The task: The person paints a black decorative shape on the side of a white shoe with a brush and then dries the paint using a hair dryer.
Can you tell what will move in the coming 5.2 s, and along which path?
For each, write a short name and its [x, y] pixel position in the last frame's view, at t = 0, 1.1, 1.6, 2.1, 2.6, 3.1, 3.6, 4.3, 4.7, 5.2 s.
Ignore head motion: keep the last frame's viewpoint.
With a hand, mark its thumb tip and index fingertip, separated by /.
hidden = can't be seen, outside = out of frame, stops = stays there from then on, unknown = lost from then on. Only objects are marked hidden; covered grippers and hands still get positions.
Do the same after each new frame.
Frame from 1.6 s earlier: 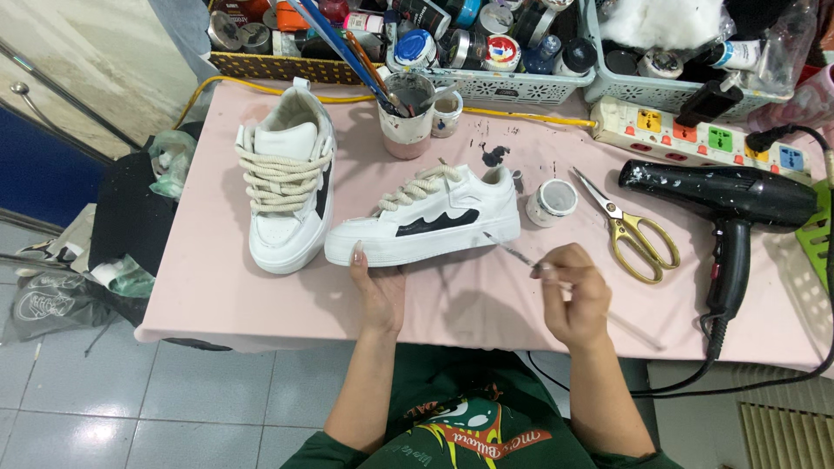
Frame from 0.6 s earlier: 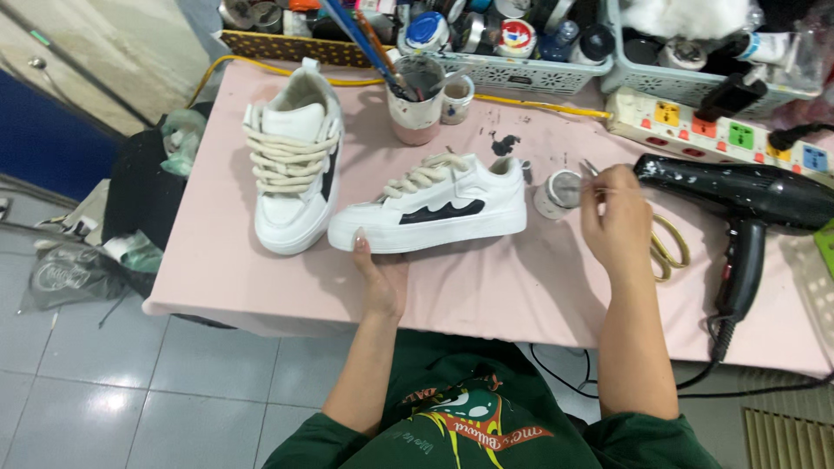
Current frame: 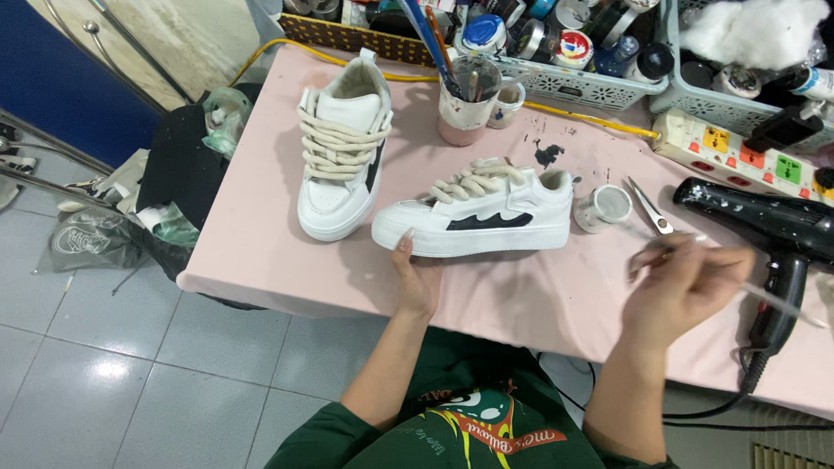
thin paintbrush with clear handle: [723, 278] [539, 228] [626, 226] [575, 250] [577, 260] [578, 237] [549, 236] [584, 262] [602, 269] [599, 272]
right hand: [693, 242]/[702, 255] [489, 212]/[507, 212] [599, 196]/[612, 218] [546, 216]/[559, 234] [543, 218]/[554, 236] [539, 200]/[549, 223] [516, 206]/[526, 229] [563, 226]/[573, 241] [576, 231]/[589, 245] [563, 229]/[578, 247]

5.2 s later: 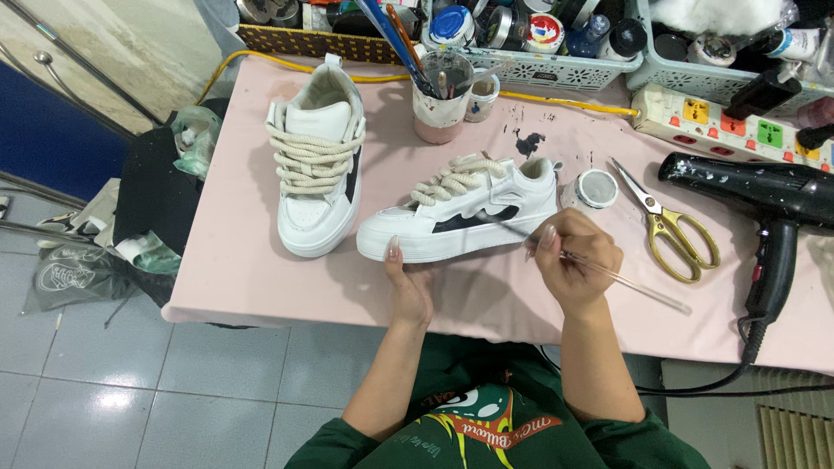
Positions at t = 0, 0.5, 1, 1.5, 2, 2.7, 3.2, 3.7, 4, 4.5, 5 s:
white sneaker with black wavy shape: [457, 212] [459, 213] [455, 197] [456, 194] [454, 194] [459, 194] [458, 203] [459, 206] [455, 205] [455, 207] [449, 204]
thin paintbrush with clear handle: [586, 263] [607, 282] [596, 255] [653, 217] [677, 234] [720, 226] [700, 211] [701, 233] [669, 216] stops
black hair dryer: [761, 197] [761, 197] [761, 197] [761, 197] [761, 197] [761, 197] [761, 197] [761, 197] [761, 197] [795, 200] [701, 227]
left hand: [391, 246]/[405, 222] [391, 246]/[400, 223] [382, 229]/[397, 209] [381, 225]/[401, 204] [379, 226]/[405, 205] [380, 227]/[401, 205] [380, 237]/[400, 207] stops
right hand: [546, 222]/[563, 239] [541, 230]/[566, 249] [526, 227]/[539, 224] [566, 182]/[580, 199] [560, 184]/[574, 204] [606, 186]/[614, 201] [640, 229]/[636, 211] [639, 239]/[629, 212] [728, 249]/[773, 243] [764, 266]/[790, 269] [672, 280]/[704, 273]

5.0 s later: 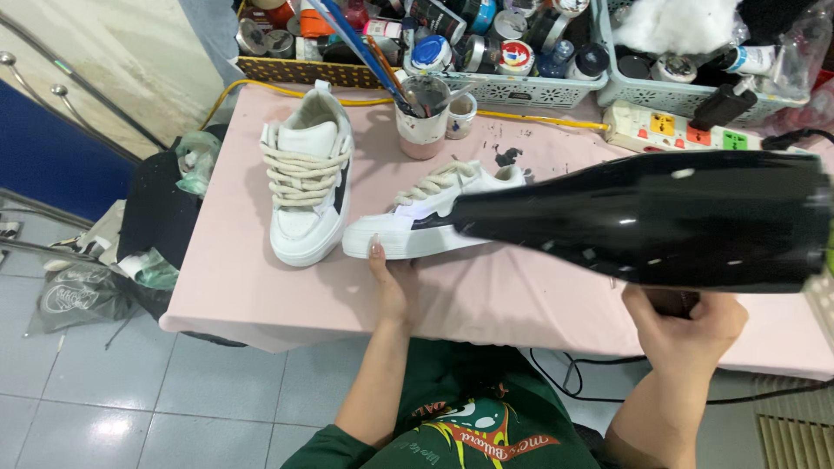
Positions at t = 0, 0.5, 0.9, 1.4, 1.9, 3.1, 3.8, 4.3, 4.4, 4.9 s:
black hair dryer: [665, 224] [649, 232] [693, 246] [705, 267] [695, 282] [684, 282] [689, 300] [681, 296] [678, 295] [697, 304]
right hand: [638, 273]/[666, 265] [620, 276]/[653, 267] [669, 295]/[690, 293] [680, 297]/[733, 290] [662, 300]/[708, 295] [643, 296]/[741, 284] [663, 306]/[750, 309] [721, 332]/[719, 288] [723, 332]/[719, 288] [664, 302]/[775, 323]

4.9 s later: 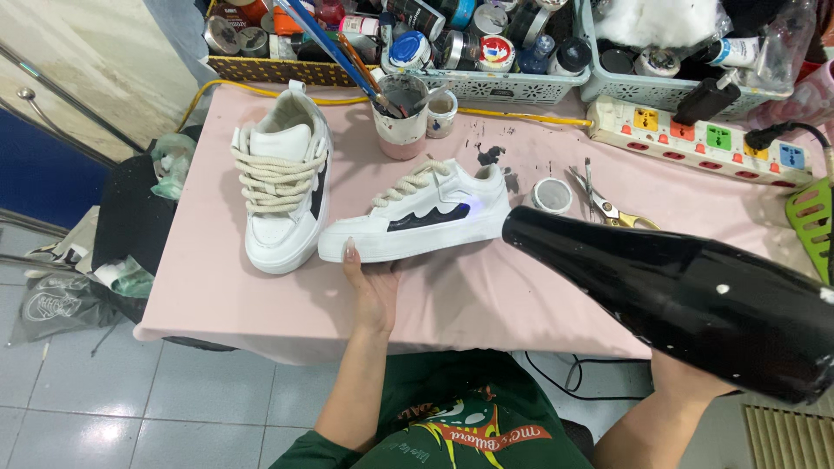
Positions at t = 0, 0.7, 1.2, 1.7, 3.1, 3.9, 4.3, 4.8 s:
black hair dryer: [684, 300] [677, 286] [654, 268] [657, 251] [673, 250] [668, 246] [661, 251] [611, 261]
right hand: [651, 299]/[762, 319] [643, 295]/[748, 296] [623, 289]/[734, 270] [636, 283]/[674, 281] [662, 298]/[682, 295] [653, 293]/[678, 294] [651, 298]/[674, 296] [592, 287]/[671, 254]

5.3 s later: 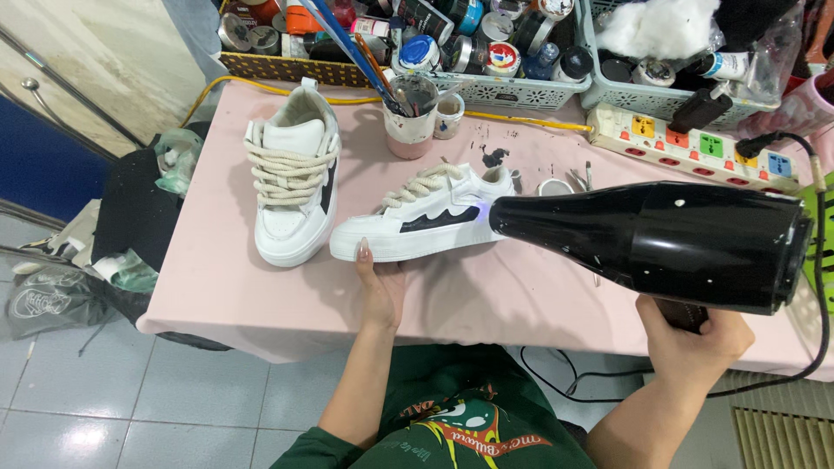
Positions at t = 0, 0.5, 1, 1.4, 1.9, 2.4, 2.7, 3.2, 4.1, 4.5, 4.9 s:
white sneaker with black wavy shape: [426, 215] [427, 216] [425, 218] [425, 216] [423, 218] [425, 216] [426, 218] [428, 219] [457, 217] [469, 223] [465, 235]
black hair dryer: [662, 244] [660, 243] [663, 247] [655, 253] [631, 262] [665, 253] [692, 240] [747, 238] [714, 200] stops
left hand: [359, 249]/[376, 224] [358, 250]/[376, 224] [359, 249]/[378, 221] [355, 249]/[374, 220] [355, 252]/[381, 224] [359, 251]/[380, 225] [356, 252]/[376, 227] [350, 253]/[373, 222] [359, 249]/[395, 218] [364, 260]/[401, 225] [363, 272]/[391, 231]
right hand: [653, 293]/[677, 290] [647, 289]/[667, 289] [649, 296]/[672, 290] [635, 287]/[681, 283] [612, 291]/[692, 265] [653, 296]/[675, 299] [665, 277]/[688, 280] [718, 284]/[730, 302] [721, 249]/[758, 242] [576, 249]/[587, 203] [540, 257]/[562, 208]

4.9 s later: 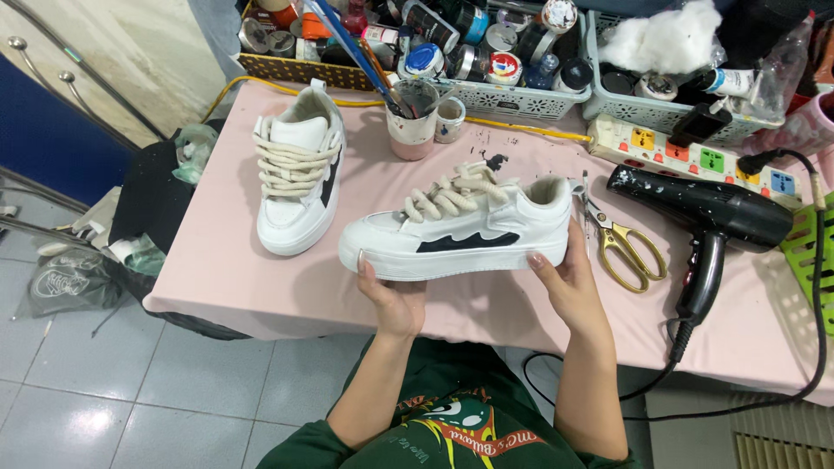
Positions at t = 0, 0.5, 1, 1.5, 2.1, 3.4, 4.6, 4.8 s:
white sneaker with black wavy shape: [459, 232] [459, 233] [446, 242] [446, 236] [448, 230] [449, 227] [474, 222] [474, 222]
black paint jar with blue-stained white lid: [422, 63] [422, 63] [422, 63] [422, 63] [422, 63] [421, 57] [599, 180] [589, 204]
left hand: [358, 262]/[389, 225] [356, 260]/[394, 227] [338, 239]/[329, 186] [424, 198]/[426, 176] [429, 188]/[421, 180] [424, 185]/[425, 180] [604, 184]/[573, 143] [577, 199]/[559, 179]
right hand: [531, 256]/[555, 210] [529, 262]/[556, 214] [514, 242]/[522, 205] [495, 177]/[490, 151] [508, 132]/[512, 118] [430, 77]/[427, 38] [628, 171]/[601, 146] [619, 209]/[597, 176]

